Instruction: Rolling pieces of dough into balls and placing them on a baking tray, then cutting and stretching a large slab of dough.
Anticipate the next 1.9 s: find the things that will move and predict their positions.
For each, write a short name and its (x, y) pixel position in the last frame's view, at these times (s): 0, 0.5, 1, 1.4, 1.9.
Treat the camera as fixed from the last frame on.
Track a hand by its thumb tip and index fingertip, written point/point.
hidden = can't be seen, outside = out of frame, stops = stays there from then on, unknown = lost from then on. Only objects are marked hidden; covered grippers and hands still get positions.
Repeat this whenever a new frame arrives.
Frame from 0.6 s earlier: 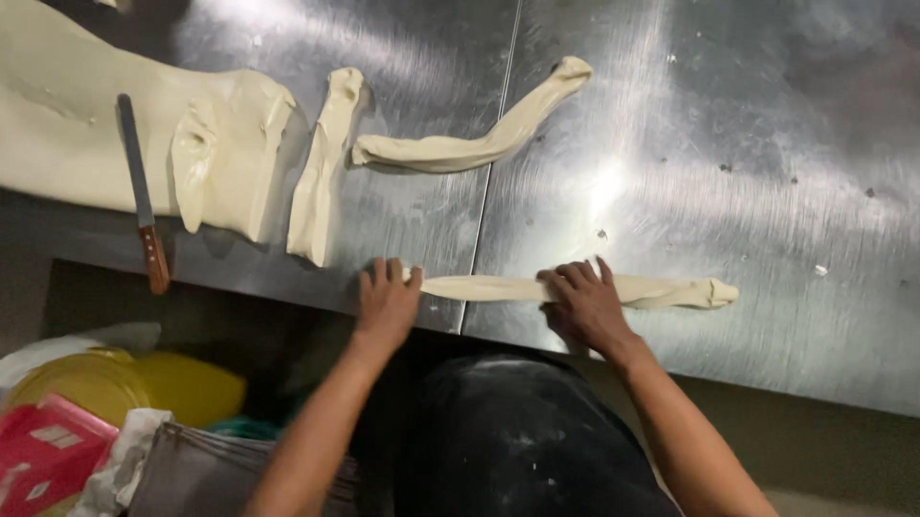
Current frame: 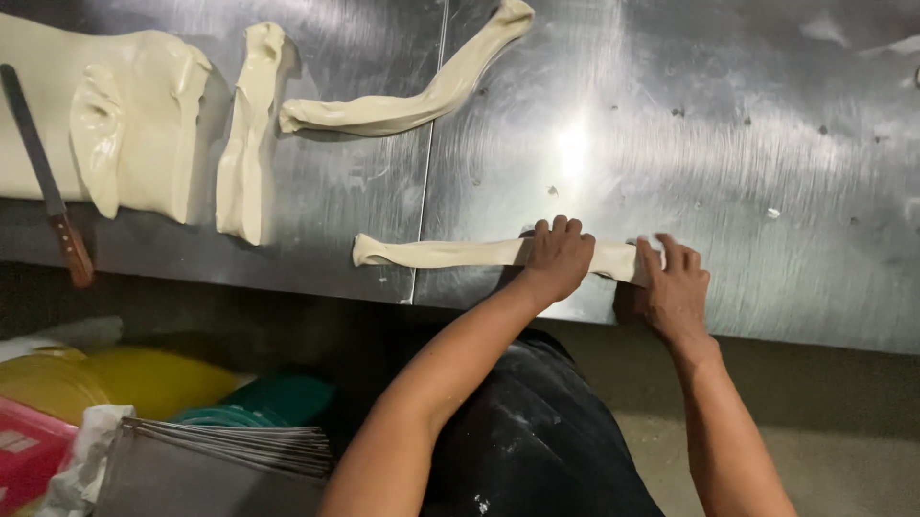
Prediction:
long strip of dough: (510, 253) (513, 252) (492, 196) (473, 192) (501, 194)
left hand: (571, 259)/(580, 241) (479, 256)/(476, 252) (456, 184)/(452, 175) (524, 232)/(530, 212) (607, 229)/(599, 163)
right hand: (642, 288)/(646, 240) (642, 285)/(632, 251) (629, 268)/(633, 235) (623, 300)/(633, 275) (636, 187)/(690, 167)

